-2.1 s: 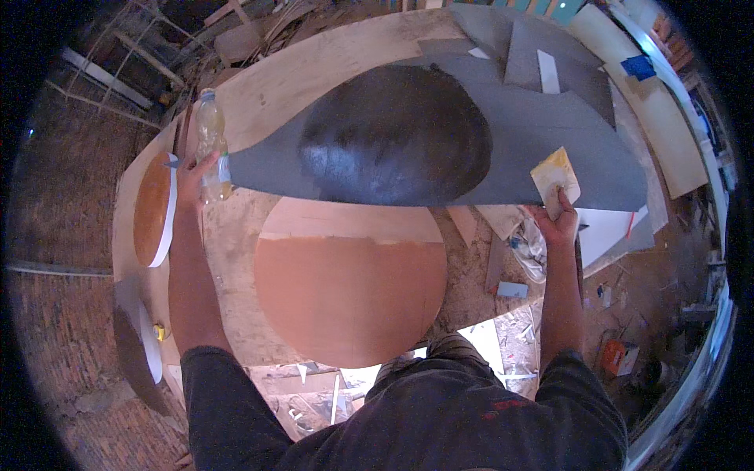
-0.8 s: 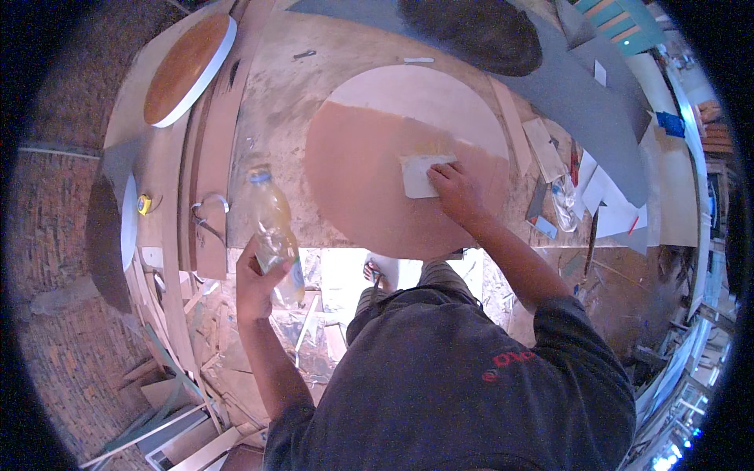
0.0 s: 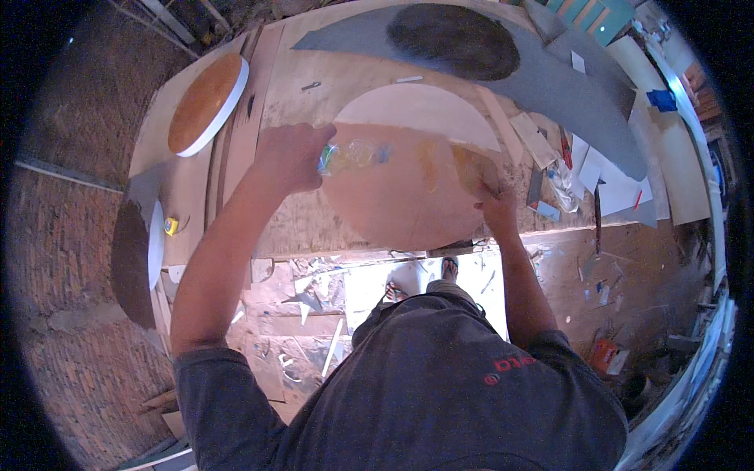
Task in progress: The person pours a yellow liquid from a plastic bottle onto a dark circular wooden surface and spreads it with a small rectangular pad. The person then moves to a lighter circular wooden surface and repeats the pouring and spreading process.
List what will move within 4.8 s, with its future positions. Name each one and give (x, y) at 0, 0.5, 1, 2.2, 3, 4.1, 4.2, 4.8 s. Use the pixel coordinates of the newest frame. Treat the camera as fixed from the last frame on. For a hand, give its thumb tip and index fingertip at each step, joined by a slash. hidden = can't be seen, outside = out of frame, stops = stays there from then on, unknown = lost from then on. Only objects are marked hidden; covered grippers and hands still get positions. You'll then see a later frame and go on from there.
clear plastic bottle of yellow glue: (344, 157) (382, 124) (401, 99) (368, 76) (368, 81) (360, 82) (359, 81) (344, 83)
small rectangular glue spreader: (475, 172) (468, 171) (489, 165) (483, 172) (489, 172) stops
left hand: (311, 180)/(323, 134) (349, 126)/(361, 95) (384, 108)/(386, 68) (372, 52)/(346, 35) (377, 59)/(351, 42) (363, 53)/(337, 42) (361, 50)/(337, 41) (324, 42)/(318, 42)
right hand: (477, 183)/(480, 176) (473, 183)/(474, 175) (486, 174)/(486, 163) (486, 182)/(486, 175) (493, 184)/(493, 175) stops

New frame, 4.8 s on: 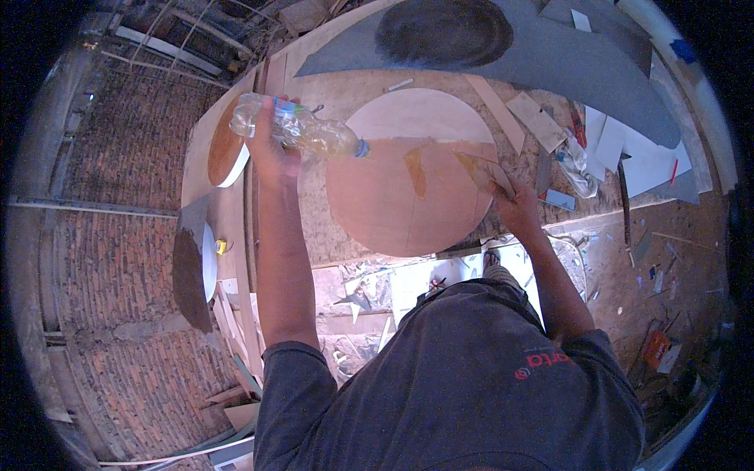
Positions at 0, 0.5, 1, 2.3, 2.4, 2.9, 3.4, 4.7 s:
clear plastic bottle of yellow glue: (299, 128) (296, 125) (296, 123) (329, 111) (334, 115) (345, 143) (334, 134) (334, 110)
small rectangular glue spreader: (485, 173) (485, 172) (486, 173) (494, 172) (496, 171) (519, 160) (518, 173) (517, 202)
left hand: (267, 103)/(269, 99) (265, 97)/(270, 92) (266, 96)/(272, 90) (319, 90)/(300, 85) (327, 95)/(307, 89) (325, 125)/(310, 121) (329, 114)/(313, 108) (324, 84)/(315, 78)
right hand: (492, 185)/(493, 176) (492, 185)/(494, 174) (493, 185)/(493, 177) (500, 182)/(500, 173) (502, 181)/(503, 172) (522, 175)/(520, 171) (517, 188)/(520, 173) (509, 213)/(522, 200)

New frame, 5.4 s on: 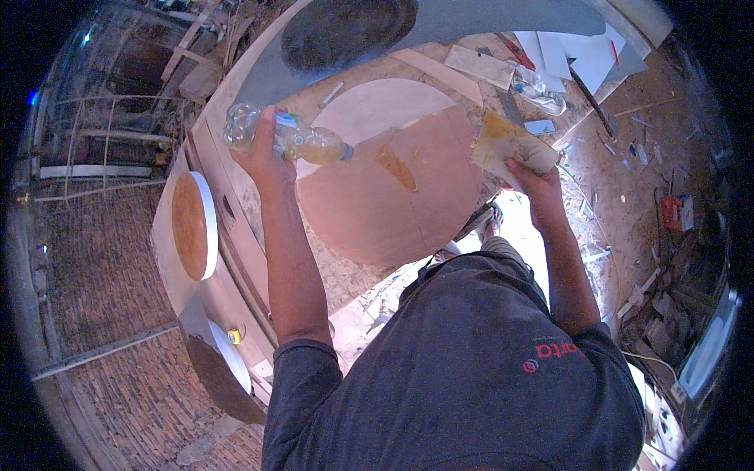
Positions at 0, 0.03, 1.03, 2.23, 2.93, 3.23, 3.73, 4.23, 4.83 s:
small rectangular glue spreader: (512, 150) (512, 148) (508, 144) (511, 145) (514, 143) (512, 138) (514, 130) stops
left hand: (270, 111)/(252, 111) (270, 110)/(252, 110) (274, 101)/(258, 102) (275, 100)/(259, 100) (277, 97)/(260, 97) (274, 99)/(257, 100) (247, 115)/(242, 114) (252, 116)/(245, 114) (263, 108)/(255, 108)
right hand: (511, 163)/(514, 144) (510, 162)/(513, 144) (506, 158)/(509, 139) (509, 159)/(510, 140) (513, 157)/(514, 139) (512, 152)/(513, 135) (513, 144)/(512, 125) (515, 142)/(513, 124) (519, 141)/(514, 121)

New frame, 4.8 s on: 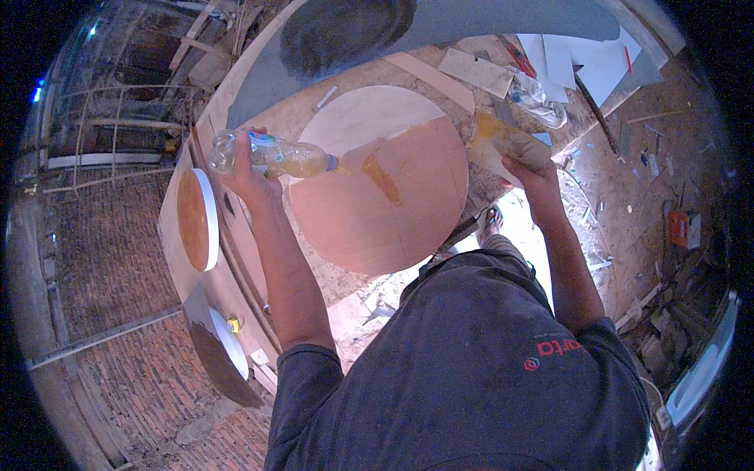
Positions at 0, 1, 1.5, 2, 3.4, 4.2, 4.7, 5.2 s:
clear plastic bottle of yellow glue: (273, 155) (271, 155) (190, 179) (147, 206) (281, 160) (281, 155) (261, 162) (174, 188)
left hand: (245, 135)/(238, 132) (242, 134)/(235, 132) (136, 168)/(144, 154) (89, 203)/(104, 181) (246, 135)/(243, 137) (251, 134)/(247, 133) (209, 146)/(219, 141) (91, 202)/(117, 168)

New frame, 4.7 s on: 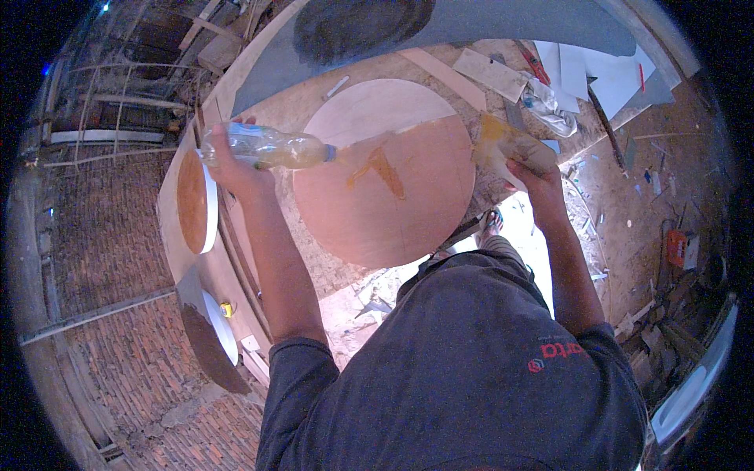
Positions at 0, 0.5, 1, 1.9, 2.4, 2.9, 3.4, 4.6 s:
clear plastic bottle of yellow glue: (267, 147) (177, 168) (165, 176) (177, 164) (180, 148) (209, 124) (252, 116) (284, 162)
left hand: (216, 128)/(225, 123) (90, 177)/(119, 144) (86, 187)/(104, 159) (92, 169)/(117, 143) (94, 143)/(120, 118) (133, 99)/(157, 84) (193, 83)/(207, 77) (235, 153)/(238, 150)

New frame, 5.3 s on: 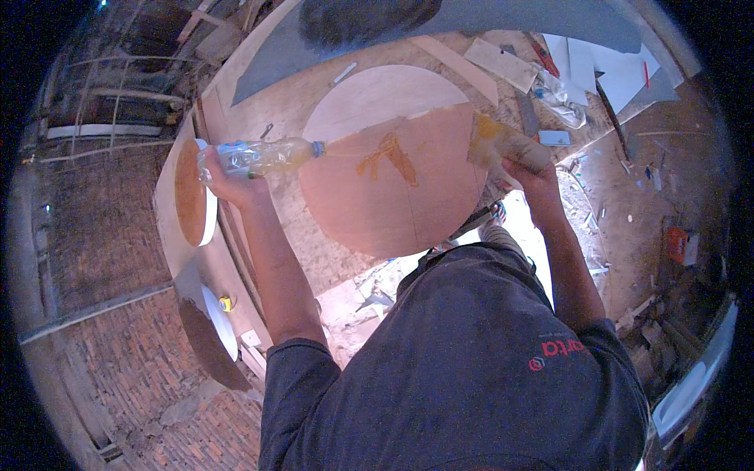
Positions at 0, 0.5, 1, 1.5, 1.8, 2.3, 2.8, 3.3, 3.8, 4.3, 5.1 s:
clear plastic bottle of yellow glue: (262, 158) (278, 151) (285, 149) (277, 156) (277, 205) (289, 242) (281, 246) (268, 230) (261, 235) (252, 243) (255, 232)
small rectangular glue spreader: (507, 146) (461, 152) (379, 158) (401, 162) (394, 148) (392, 152) (395, 157) (394, 137) (360, 135) (374, 139) (396, 145)
left hand: (209, 151)/(209, 147) (221, 144)/(228, 141) (225, 142)/(239, 132) (217, 161)/(235, 149) (222, 215)/(242, 205) (252, 267)/(265, 257) (257, 280)/(267, 270) (254, 268)/(263, 251) (246, 269)/(254, 256) (238, 275)/(247, 259) (238, 271)/(247, 253)
right hand: (505, 161)/(507, 142) (475, 172)/(467, 151) (413, 174)/(381, 149) (430, 170)/(412, 155) (417, 151)/(413, 143) (390, 152)/(403, 144) (389, 156)/(395, 141) (389, 146)/(407, 132) (361, 153)/(358, 121) (308, 179)/(319, 176) (413, 157)/(413, 147)

